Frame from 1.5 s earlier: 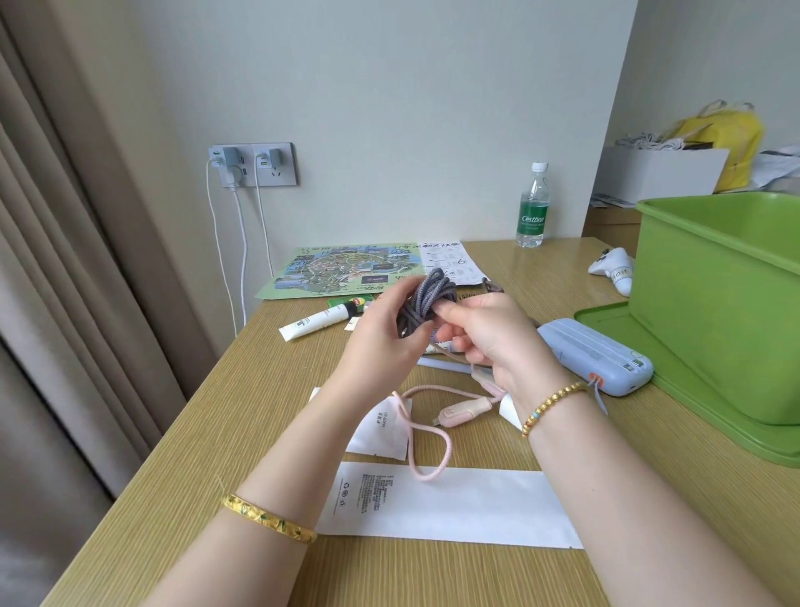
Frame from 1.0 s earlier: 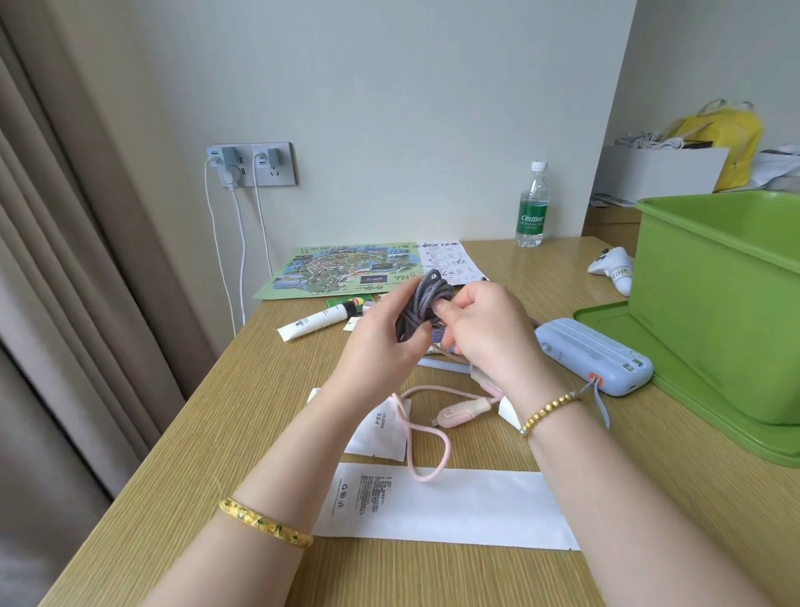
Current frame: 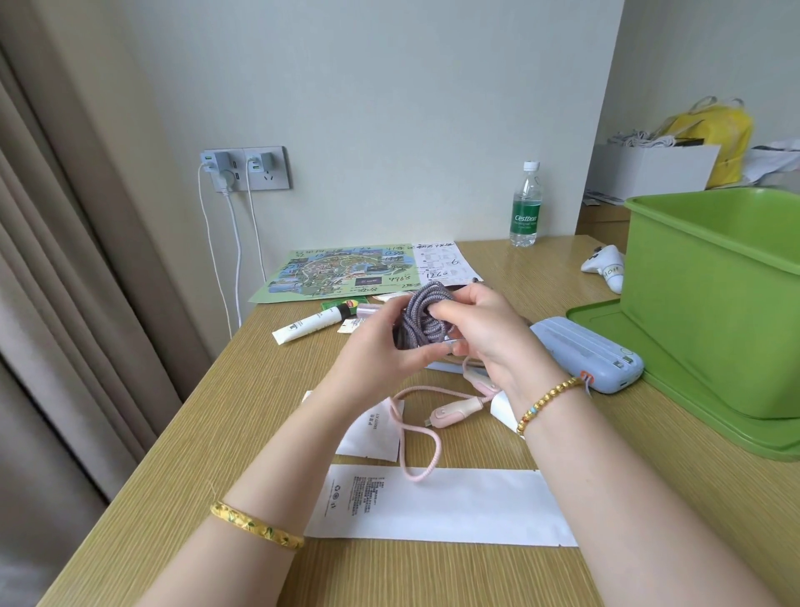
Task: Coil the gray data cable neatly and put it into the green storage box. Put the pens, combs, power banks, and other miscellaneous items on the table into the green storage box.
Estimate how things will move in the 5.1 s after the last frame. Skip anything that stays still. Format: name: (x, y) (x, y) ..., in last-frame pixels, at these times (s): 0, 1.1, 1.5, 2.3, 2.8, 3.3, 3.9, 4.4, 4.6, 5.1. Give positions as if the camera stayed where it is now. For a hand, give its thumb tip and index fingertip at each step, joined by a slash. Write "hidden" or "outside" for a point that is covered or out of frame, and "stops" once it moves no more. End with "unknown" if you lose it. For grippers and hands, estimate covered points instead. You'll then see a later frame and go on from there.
gray braided data cable: (422, 317) (394, 323) (391, 332) (410, 308) (403, 312) (429, 320) (547, 242) hidden hidden hidden
left hand: (449, 343)/(432, 299) (390, 298)/(413, 310) (398, 309)/(429, 321) (431, 316)/(402, 305) (407, 297)/(418, 310) (423, 305)/(438, 314) (513, 245)/(529, 224) (550, 281)/(557, 283) (502, 302)/(513, 294) (401, 325)/(403, 323)
right hand: (427, 307)/(433, 303) (425, 288)/(414, 270) (410, 316)/(401, 294) (427, 294)/(437, 283) (410, 290)/(410, 284) (446, 272)/(445, 284) (538, 253)/(535, 223) outside (685, 196)/(678, 198) (471, 335)/(458, 340)

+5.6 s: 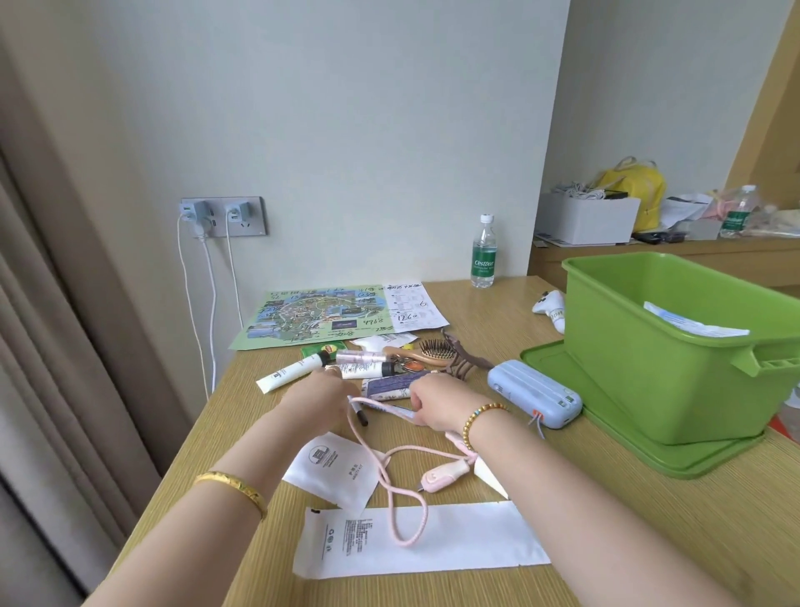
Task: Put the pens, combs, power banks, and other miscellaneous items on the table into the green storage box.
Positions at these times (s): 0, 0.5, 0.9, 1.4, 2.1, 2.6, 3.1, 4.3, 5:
white pen with black cap: (358, 411) (348, 333) (556, 287) hidden hidden hidden hidden hidden hidden
light blue pen: (391, 408) (418, 309) (646, 254) hidden hidden hidden hidden hidden hidden
short white tube with black cap: (366, 369) (366, 369) (366, 369) (366, 369) (366, 369) (368, 370) (359, 313) hidden hidden
pink cosmetic tube: (360, 357) (360, 357) (360, 357) (360, 357) (360, 357) (360, 357) (360, 357) (360, 357) (347, 371)
left hand: (333, 397)/(360, 390) (349, 343)/(346, 345) (546, 277)/(550, 274) (666, 294)/(664, 286) (335, 374)/(346, 352) (349, 380)/(347, 373) (363, 317)/(357, 335) (562, 272)/(578, 255) (288, 379)/(290, 364)
right hand: (418, 412)/(429, 418) (428, 329)/(426, 334) (595, 281)/(576, 263) (711, 297)/(671, 293) (411, 363)/(393, 364) (409, 366)/(412, 345) (417, 314)/(411, 315) (614, 253)/(601, 244) (359, 385)/(369, 376)

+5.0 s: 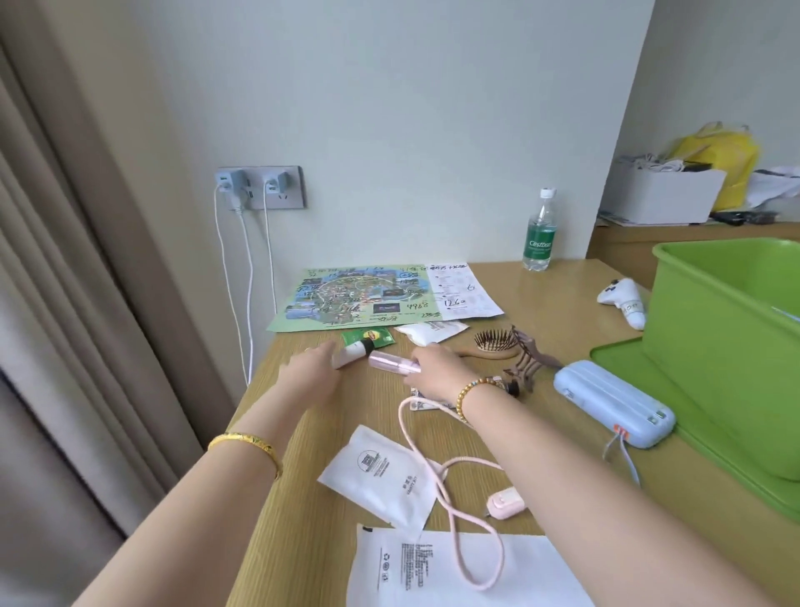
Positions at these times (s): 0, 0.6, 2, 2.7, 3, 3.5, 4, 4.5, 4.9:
long white tube with dark cap: (349, 354) (360, 318) hidden hidden hidden hidden hidden hidden hidden
pink cosmetic tube: (394, 363) (421, 325) hidden hidden hidden hidden hidden hidden hidden
green tea packet: (368, 337) (368, 337) (368, 337) (368, 337) (377, 337) (379, 352) (457, 292) outside hidden
small white sachet: (431, 332) (431, 332) (431, 332) (431, 332) (427, 330) (413, 342) (504, 256) outside hidden
left hand: (330, 367)/(331, 350) (363, 322)/(354, 343) (722, 260)/(716, 251) (370, 351)/(358, 324) (375, 350)/(365, 329) (361, 361)/(361, 348) (443, 293)/(442, 278) outside (754, 274)/(740, 253)
right hand: (406, 378)/(415, 367) (426, 331)/(431, 338) outside/(793, 251) (418, 341)/(420, 326) (410, 347)/(419, 326) (419, 355)/(414, 353) (518, 267)/(512, 255) outside outside

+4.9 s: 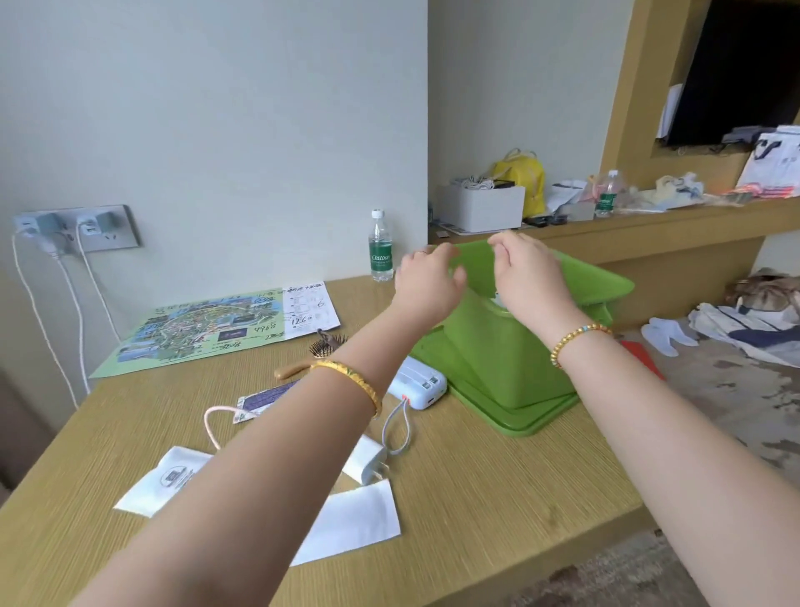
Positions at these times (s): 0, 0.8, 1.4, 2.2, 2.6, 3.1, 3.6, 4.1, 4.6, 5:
purple patterned tube: (265, 400) (305, 393) (336, 310) hidden hidden hidden hidden hidden hidden hidden
brown hair claw clip: (344, 358) (339, 356) (390, 258) (507, 296) (514, 284) (514, 284) (514, 284) (514, 284) hidden hidden
wooden hairbrush: (320, 352) (320, 352) (320, 352) (320, 352) (323, 351) (326, 351) (326, 367) (323, 297) (434, 222) (489, 255)
light blue power bank: (418, 382) (418, 382) (418, 382) (418, 382) (418, 382) (373, 367) (378, 368) (379, 343) (507, 207) (532, 255)
left hand: (454, 264)/(453, 250) (282, 408)/(282, 385) (305, 308)/(313, 318) (491, 268)/(484, 260) (346, 323)/(340, 300) (285, 377)/(297, 367) (311, 393)/(294, 397) (314, 316)/(322, 325) (430, 243)/(437, 223) (496, 272)/(492, 271)
right hand: (505, 243)/(490, 242) (330, 351)/(334, 350) (385, 246)/(385, 257) (550, 285)/(517, 268) (408, 311)/(398, 309) (366, 379)/(383, 349) (368, 388)/(398, 343) (369, 363)/(395, 348) (491, 227)/(528, 206) (523, 274)/(554, 252)

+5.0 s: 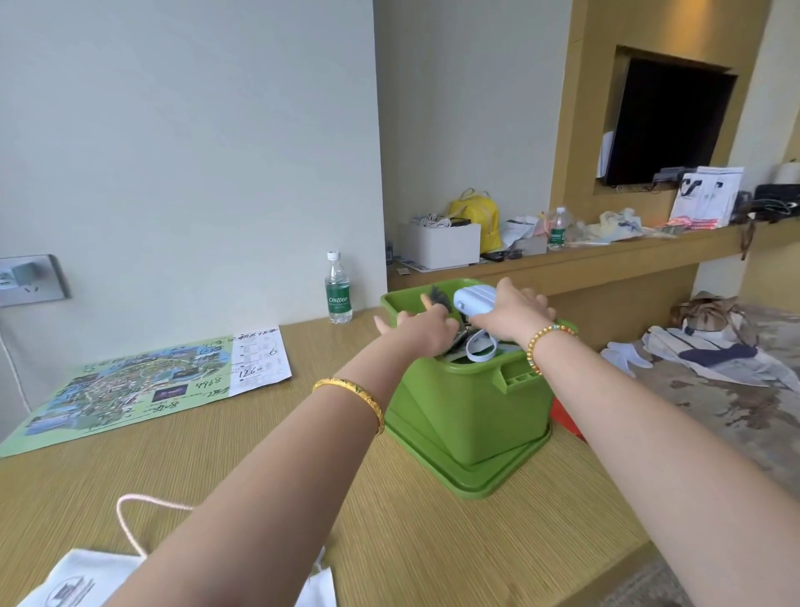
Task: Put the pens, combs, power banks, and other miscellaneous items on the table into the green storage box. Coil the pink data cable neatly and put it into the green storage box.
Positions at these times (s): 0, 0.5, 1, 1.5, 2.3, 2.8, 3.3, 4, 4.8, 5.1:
wooden hairbrush: (438, 302) (426, 330) hidden hidden hidden hidden hidden hidden hidden hidden
light blue power bank: (480, 300) (465, 342) stops
pink data cable with white charger: (138, 516) (138, 516) (138, 516) (234, 518) (192, 480) (201, 469) (197, 469) (201, 482) (177, 491) (220, 502)
left hand: (444, 320)/(442, 317) (389, 319)/(400, 312) (234, 490)/(236, 472) (217, 496)/(229, 486) (125, 432)/(139, 444) (160, 459)/(162, 433) (190, 438)/(208, 435) (167, 429)/(199, 443) (127, 415)/(153, 450) (220, 500)/(207, 531)
right hand: (472, 321)/(502, 297) (452, 308)/(436, 305) (251, 494)/(284, 467) (255, 504)/(289, 466) (231, 475)/(238, 407) (225, 436)/(230, 419) (208, 434)/(193, 426) (204, 444)/(174, 427) (189, 454)/(201, 464) (214, 433)/(243, 446)

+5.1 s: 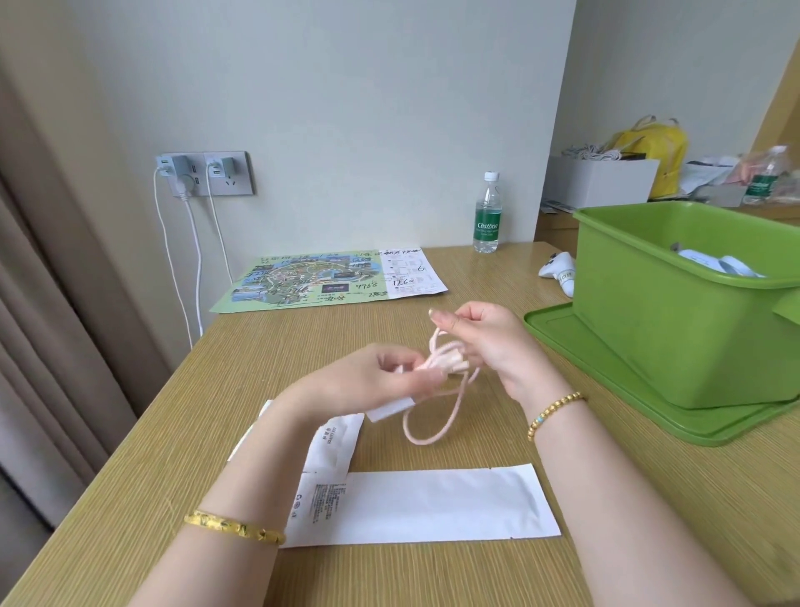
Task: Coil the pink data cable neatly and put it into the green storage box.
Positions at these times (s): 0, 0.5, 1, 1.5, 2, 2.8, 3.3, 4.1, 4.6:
pink data cable with white charger: (435, 373) (416, 350) (405, 356) (426, 370) (413, 372) (414, 361) (416, 362) (397, 349) (435, 390)
left hand: (447, 368)/(425, 395) (404, 322)/(394, 326) (377, 303)/(385, 330) (413, 331)/(413, 361) (361, 308)/(366, 311) (334, 300)/(336, 316) (331, 303)/(324, 321) (372, 288)/(366, 307) (429, 372)/(415, 373)
right hand: (426, 310)/(449, 329) (414, 319)/(391, 313) (403, 330)/(384, 330) (422, 328)/(452, 348) (400, 335)/(375, 329) (443, 326)/(440, 320) (430, 331)/(431, 334) (396, 344)/(401, 369) (437, 325)/(426, 331)

